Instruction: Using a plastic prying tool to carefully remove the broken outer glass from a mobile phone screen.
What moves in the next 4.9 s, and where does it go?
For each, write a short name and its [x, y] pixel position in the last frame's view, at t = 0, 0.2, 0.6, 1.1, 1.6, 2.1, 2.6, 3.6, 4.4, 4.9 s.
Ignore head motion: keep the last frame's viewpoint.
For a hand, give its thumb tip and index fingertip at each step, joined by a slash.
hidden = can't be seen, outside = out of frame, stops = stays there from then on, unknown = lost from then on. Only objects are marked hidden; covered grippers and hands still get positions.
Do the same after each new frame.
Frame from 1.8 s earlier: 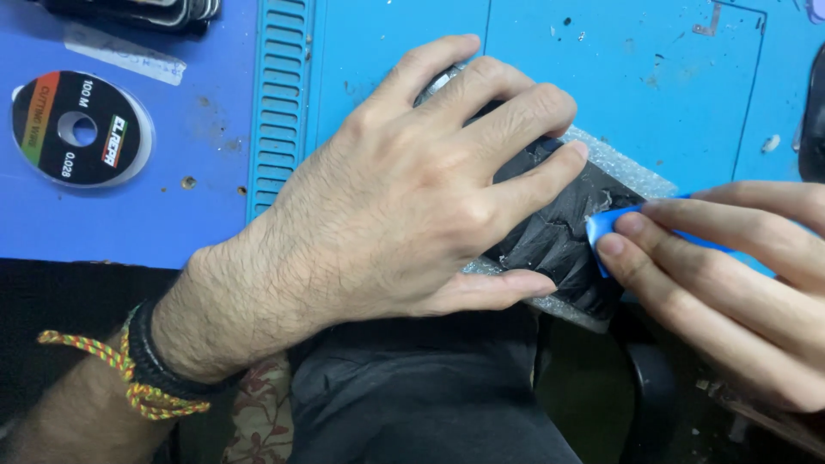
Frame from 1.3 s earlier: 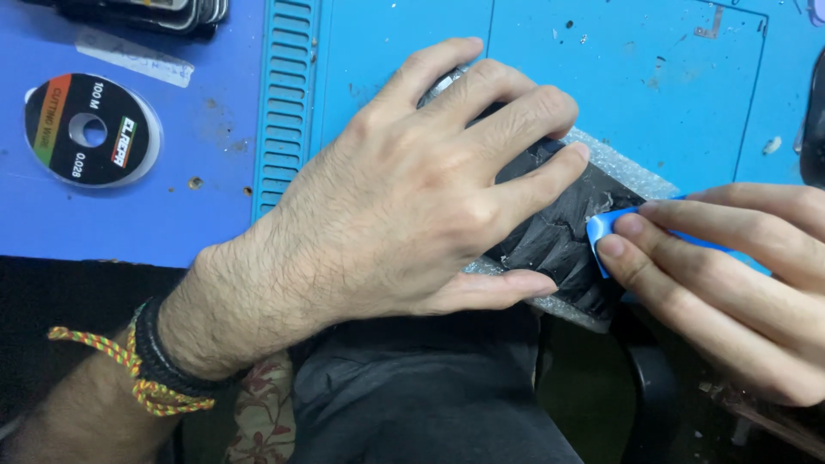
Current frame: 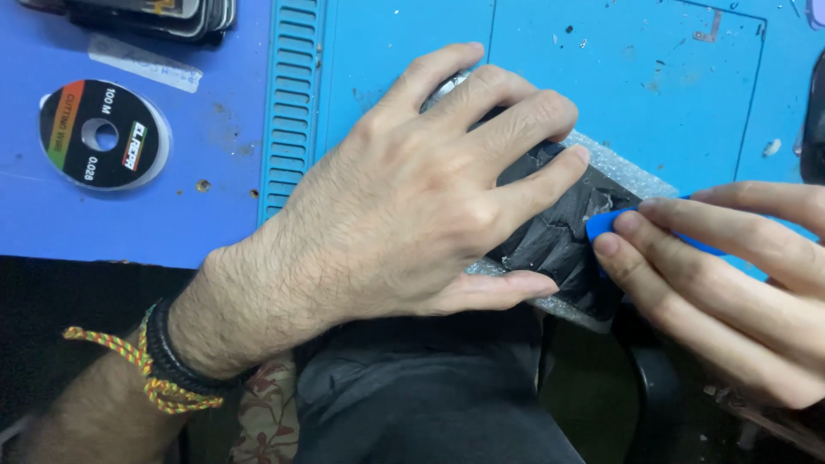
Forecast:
left hand: [529, 291]/[562, 151] [528, 293]/[561, 152] [527, 293]/[559, 154] [526, 293]/[559, 158] [529, 298]/[561, 161] [531, 298]/[563, 163] [531, 298]/[564, 166] stops

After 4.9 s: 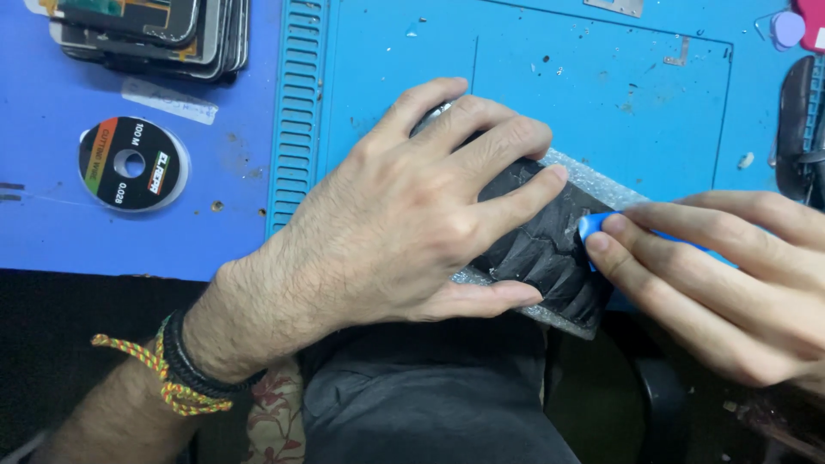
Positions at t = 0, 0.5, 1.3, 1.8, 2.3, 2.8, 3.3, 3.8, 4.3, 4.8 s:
blue plastic prying tool: [659, 235] [666, 235] [663, 232] [664, 231] [659, 229] [656, 227] [738, 230] [765, 220] [773, 198] [773, 175]
left hand: [521, 301]/[547, 172] [522, 303]/[549, 174] [521, 306]/[551, 178] [520, 308]/[548, 181] [519, 309]/[548, 179] [520, 311]/[550, 182] [533, 320]/[568, 180] [540, 306]/[578, 172] [547, 300]/[585, 160] [547, 272]/[585, 131]
right hand: [653, 288]/[601, 235] [649, 286]/[601, 240] [654, 290]/[603, 243] [654, 293]/[601, 245] [648, 293]/[598, 243] [648, 289]/[599, 242] [735, 226]/[763, 215] [738, 193]/[778, 169] [744, 169]/[776, 142] [749, 145]/[781, 112]

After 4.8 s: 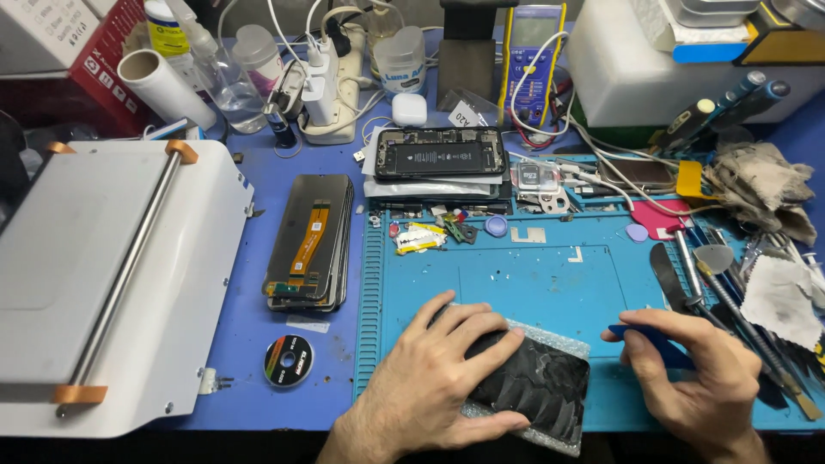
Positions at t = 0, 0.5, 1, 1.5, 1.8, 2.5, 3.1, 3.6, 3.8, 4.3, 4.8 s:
blue plastic prying tool: [654, 345] [657, 359] hidden hidden hidden [622, 380] [603, 372] [622, 376] stops
left hand: [521, 426]/[514, 337] [488, 360]/[512, 331] [491, 360]/[515, 339] [534, 423]/[520, 328] [531, 444]/[518, 336] [530, 427]/[519, 337] [525, 427]/[516, 340] stops
right hand: [631, 329]/[634, 309] [631, 349]/[627, 331] [617, 379]/[616, 357] [619, 346]/[621, 325] [624, 351]/[614, 331] [636, 412]/[583, 370] [613, 409]/[567, 370] [638, 429]/[574, 386] stops

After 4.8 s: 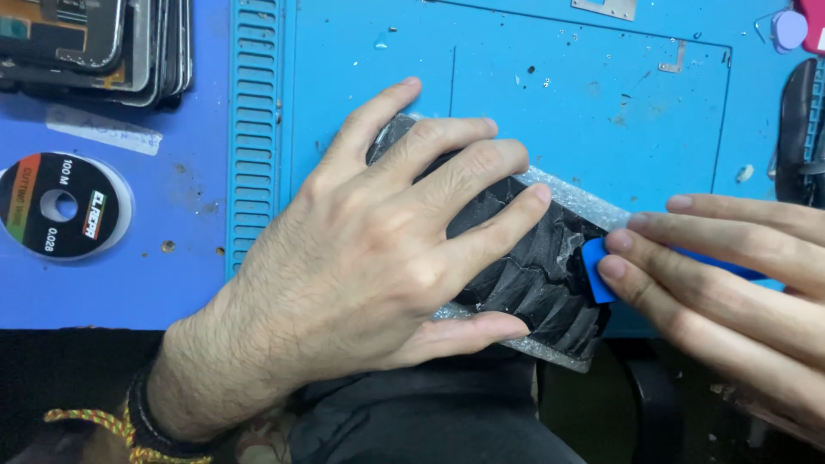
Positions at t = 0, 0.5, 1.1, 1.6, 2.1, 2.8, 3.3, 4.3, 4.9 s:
blue plastic prying tool: [672, 260] [659, 254] [665, 262] [664, 261] [661, 253] [653, 255] [648, 254] [661, 257] [651, 250]
right hand: [655, 329]/[586, 265] [665, 318]/[589, 253] [647, 313]/[588, 256] [652, 317]/[587, 253] [653, 312]/[586, 249] [650, 317]/[583, 252] [645, 306]/[583, 248] [665, 327]/[588, 253] [658, 314]/[582, 249]

